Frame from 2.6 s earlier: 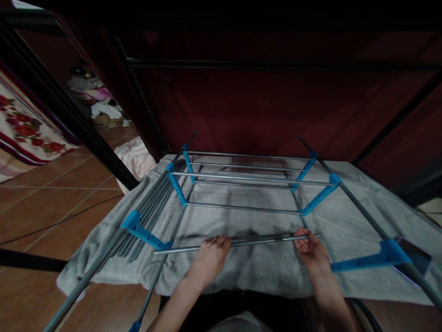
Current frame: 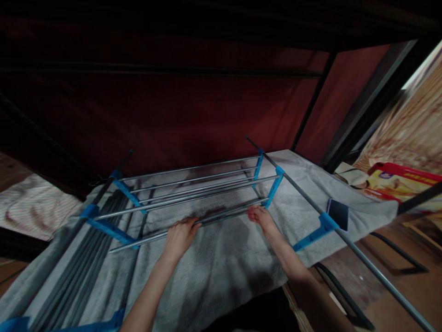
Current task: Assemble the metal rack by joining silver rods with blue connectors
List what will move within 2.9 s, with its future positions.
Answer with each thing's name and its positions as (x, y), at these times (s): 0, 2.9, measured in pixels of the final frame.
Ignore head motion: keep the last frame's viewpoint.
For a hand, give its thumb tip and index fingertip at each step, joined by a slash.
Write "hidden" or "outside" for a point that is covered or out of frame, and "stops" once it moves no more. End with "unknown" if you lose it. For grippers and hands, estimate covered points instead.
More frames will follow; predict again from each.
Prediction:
silver metal rod: (192, 226) (211, 220)
right hand: (251, 208)/(251, 210) (136, 244)/(132, 243)

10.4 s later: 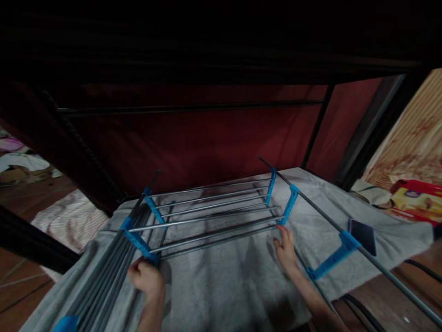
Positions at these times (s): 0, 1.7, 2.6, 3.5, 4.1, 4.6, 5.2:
silver metal rod: (209, 217) (207, 227) (210, 214) (205, 211) (204, 217) (205, 220) (206, 220)
left hand: (145, 259)/(145, 257) (200, 232)/(207, 227) (198, 220)/(198, 213) (196, 216)/(201, 205) (197, 221)/(202, 210) (198, 224)/(202, 214) (198, 224)/(203, 215)
right hand: (276, 240)/(276, 227) (286, 205)/(285, 203) (299, 199)/(294, 193) (285, 180)/(285, 184) (287, 183)/(284, 189) stops

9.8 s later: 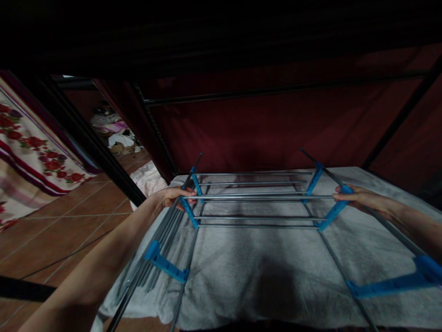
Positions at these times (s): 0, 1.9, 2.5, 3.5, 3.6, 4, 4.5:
silver metal rod: (254, 183) (254, 183) (254, 183) (246, 175) (247, 176) stops
left hand: (197, 195)/(192, 194) (196, 182)/(188, 179) (206, 181)/(206, 182) (239, 181)/(240, 183) (246, 185)/(249, 184) (253, 185)/(257, 183) (252, 184)/(255, 185)

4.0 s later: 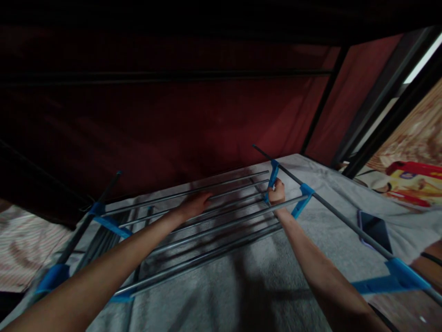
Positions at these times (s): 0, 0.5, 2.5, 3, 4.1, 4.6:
left hand: (210, 203)/(215, 197) (209, 202)/(212, 202) (248, 194)/(252, 192) (246, 181)/(250, 177) (251, 177)/(252, 174) (251, 176)/(250, 180)

